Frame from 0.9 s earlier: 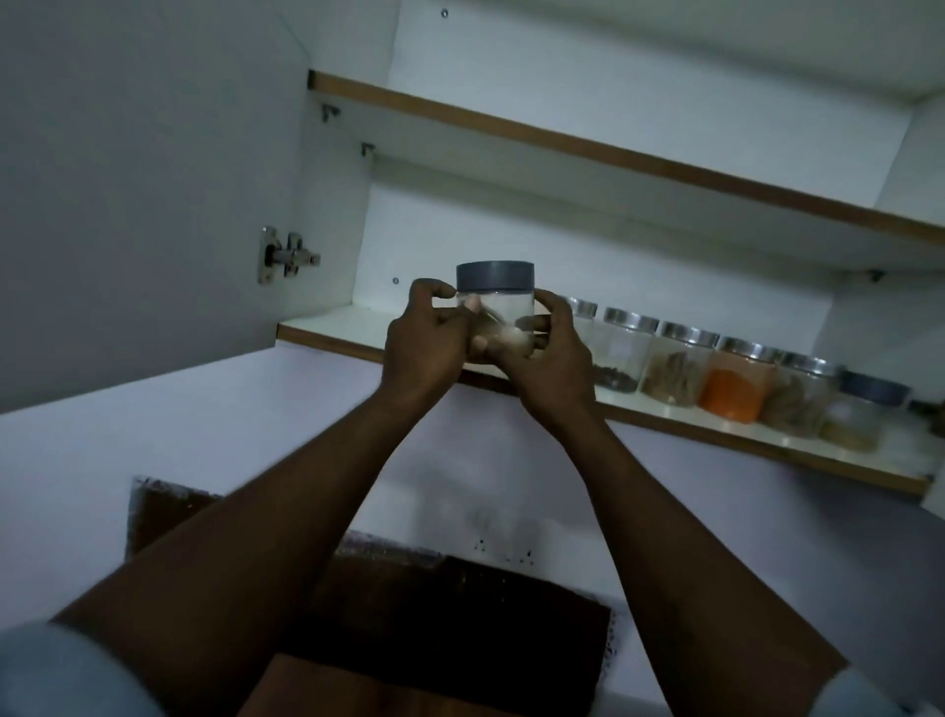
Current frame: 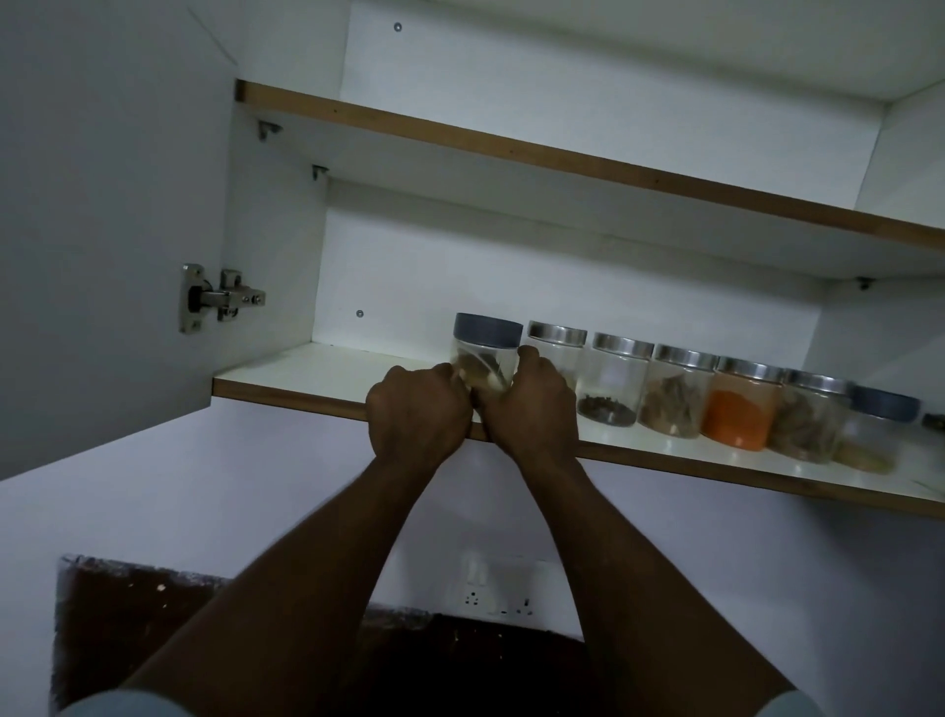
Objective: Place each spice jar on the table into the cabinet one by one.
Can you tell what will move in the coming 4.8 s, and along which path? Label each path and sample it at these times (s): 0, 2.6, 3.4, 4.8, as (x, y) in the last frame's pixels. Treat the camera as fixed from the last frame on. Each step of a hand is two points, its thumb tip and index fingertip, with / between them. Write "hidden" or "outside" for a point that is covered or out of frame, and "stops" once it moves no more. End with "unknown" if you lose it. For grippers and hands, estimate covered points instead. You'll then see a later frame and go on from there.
grey-lidded black pepper jar: hidden outside (399, 353) (426, 363)
left hand: (450, 377)/(442, 401) outside (398, 373)/(362, 344) (306, 659)/(307, 639)
right hand: (474, 372)/(518, 354) outside (372, 393)/(423, 347) (299, 680)/(303, 659)

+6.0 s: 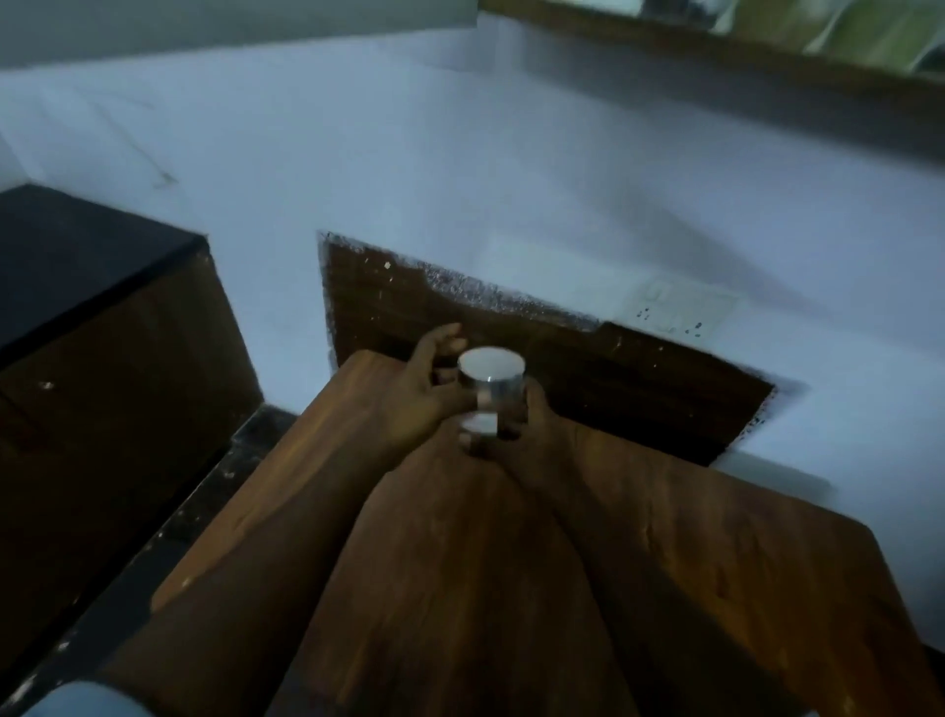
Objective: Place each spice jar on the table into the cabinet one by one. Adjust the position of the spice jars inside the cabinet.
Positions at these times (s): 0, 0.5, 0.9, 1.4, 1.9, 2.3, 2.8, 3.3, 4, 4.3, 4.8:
steel-lidded black pepper jar: (490, 393) outside outside outside outside outside outside outside outside outside outside
left hand: (485, 377)/(457, 321) outside outside outside outside outside outside outside outside outside outside
right hand: (462, 438)/(502, 376) (668, 3)/outside outside outside outside outside outside outside outside outside outside

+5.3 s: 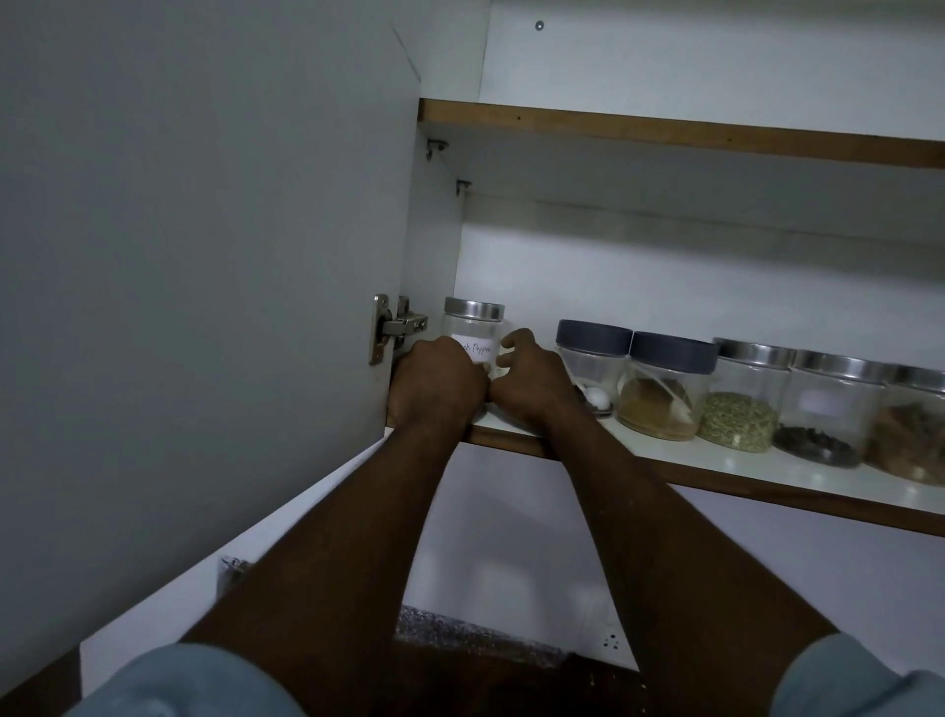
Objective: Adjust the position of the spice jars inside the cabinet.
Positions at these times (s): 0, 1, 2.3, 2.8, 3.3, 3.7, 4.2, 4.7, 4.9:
grey-lidded garam masala jar: (666, 386) (666, 386) (666, 386) (666, 386) (666, 386) (662, 385) (635, 377) (620, 373) (616, 372)
grey-lidded black pepper jar: (591, 367) (593, 375) (535, 362) stops
left hand: (483, 364)/(456, 367) (538, 409)/(534, 402) (546, 390)/(503, 384) (547, 390)/(505, 376) (546, 391)/(504, 383) (561, 388)/(529, 392) (618, 414)/(582, 423) (607, 409)/(576, 419) (603, 410)/(571, 413)
right hand: (476, 382)/(505, 341) (545, 369)/(591, 332) (522, 362)/(522, 316) (514, 334)/(534, 306) (514, 351)/(536, 306) (622, 351)/(669, 311) (637, 365)/(635, 337) (606, 382)/(635, 331) (588, 380)/(646, 316)

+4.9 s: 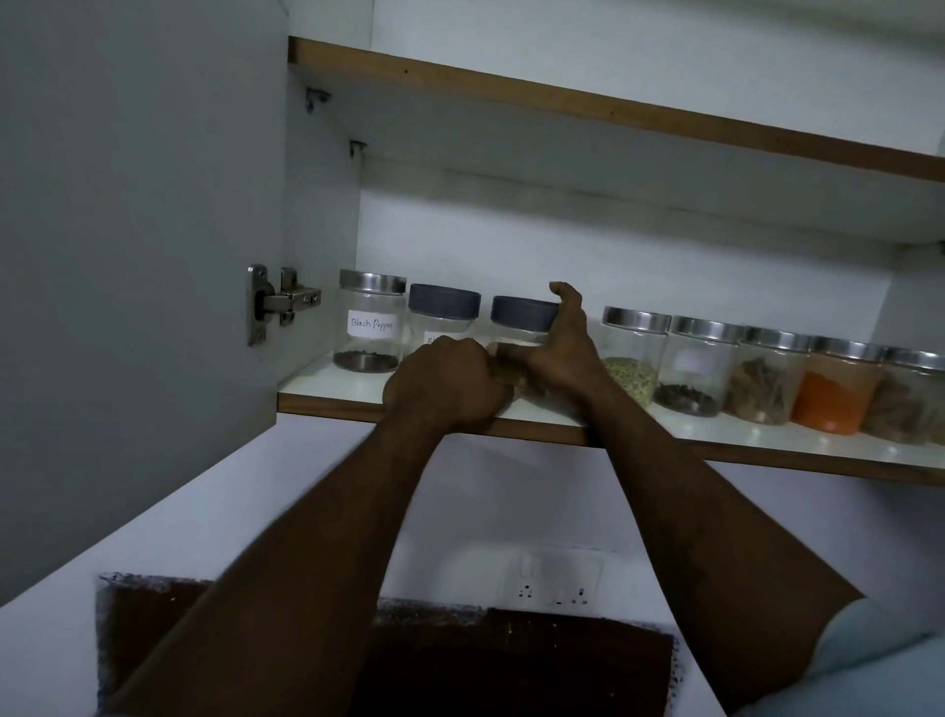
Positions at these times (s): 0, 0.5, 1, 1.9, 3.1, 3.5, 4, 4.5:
steel-lidded fennel jar: (631, 356) (631, 356) (631, 357) (594, 353) (599, 349) (583, 360) stops
left hand: (509, 380)/(480, 385) (502, 384)/(482, 389) (596, 398)/(564, 411) (592, 400)/(558, 402) (598, 392)/(578, 384) (534, 363)/(521, 370) (553, 364)/(493, 362) (548, 364)/(499, 363)
right hand: (495, 351)/(549, 287) (512, 328)/(574, 273) (585, 351)/(648, 296) (574, 368)/(616, 322) (586, 383)/(630, 324) (571, 390)/(614, 335) stops

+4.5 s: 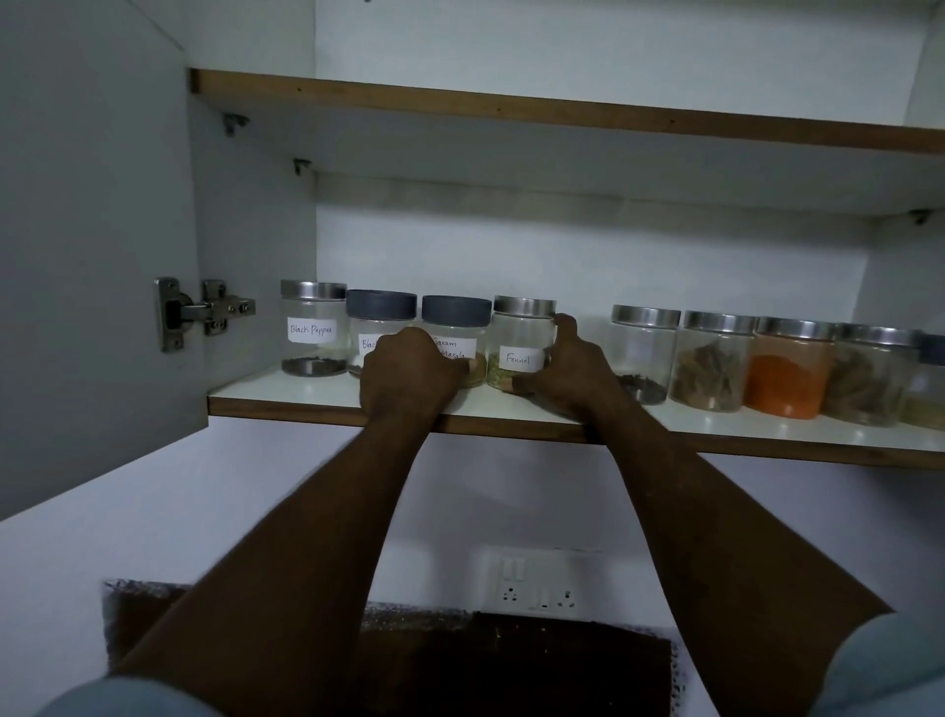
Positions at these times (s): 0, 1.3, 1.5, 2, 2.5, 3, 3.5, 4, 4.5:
steel-lidded cloves jar: (641, 355) (641, 355) (641, 355) (641, 355) (641, 355) (640, 352) (626, 350) (617, 350) (616, 349)
left hand: (475, 357)/(429, 358) (416, 342)/(363, 347) (405, 350)/(361, 355) (400, 353)/(360, 358) (403, 355)/(333, 336) (635, 381)/(607, 369) (644, 384)/(595, 358) (634, 382)/(582, 351) (630, 383)/(584, 352)
right hand: (503, 384)/(549, 322) (502, 379)/(550, 319) (499, 383)/(545, 324) (502, 386)/(545, 326) (542, 378)/(579, 340) (640, 382)/(681, 352) (638, 384)/(677, 347) (630, 394)/(665, 349) (631, 391)/(671, 337)

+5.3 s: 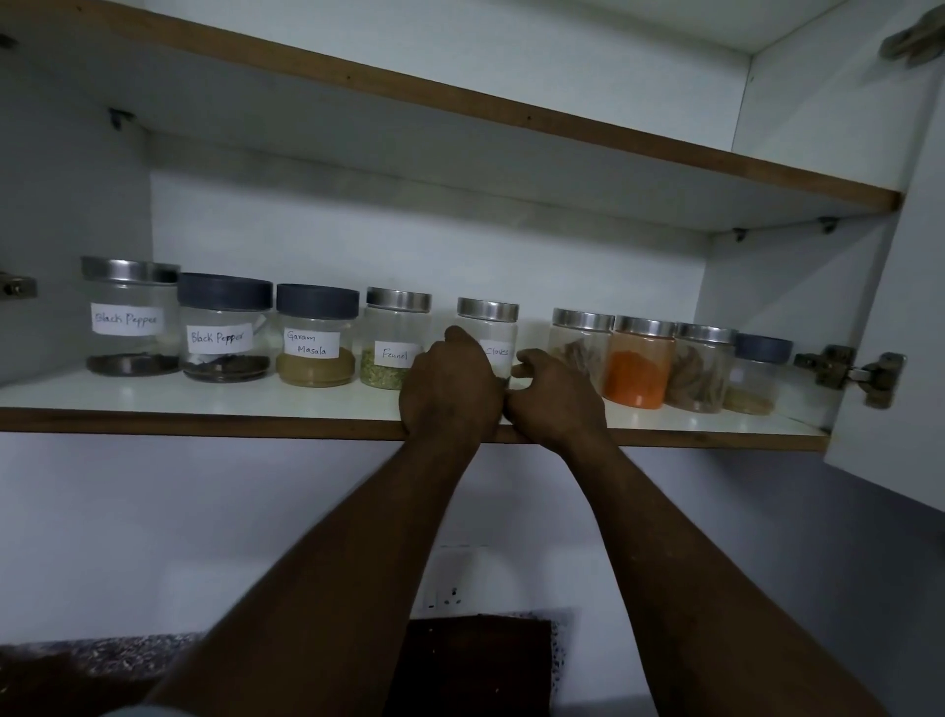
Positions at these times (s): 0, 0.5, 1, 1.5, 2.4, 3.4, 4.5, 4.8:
steel-lidded cinnamon jar: (579, 353) (579, 353) (579, 353) (579, 361) (574, 354) (569, 359) (554, 351) (552, 353)
left hand: (488, 373)/(458, 353) (489, 373)/(469, 370) (480, 374)/(456, 370) (501, 391)/(497, 391) (577, 373)/(542, 380) (545, 387)/(531, 389) (560, 387)/(533, 387) (559, 390)/(532, 390)
right hand: (505, 397)/(520, 352) (502, 395)/(513, 346) (491, 394)/(500, 350) (589, 396)/(609, 385) (580, 371)/(608, 342) (577, 390)/(592, 351) (558, 378)/(570, 336) (556, 376)/(574, 338)

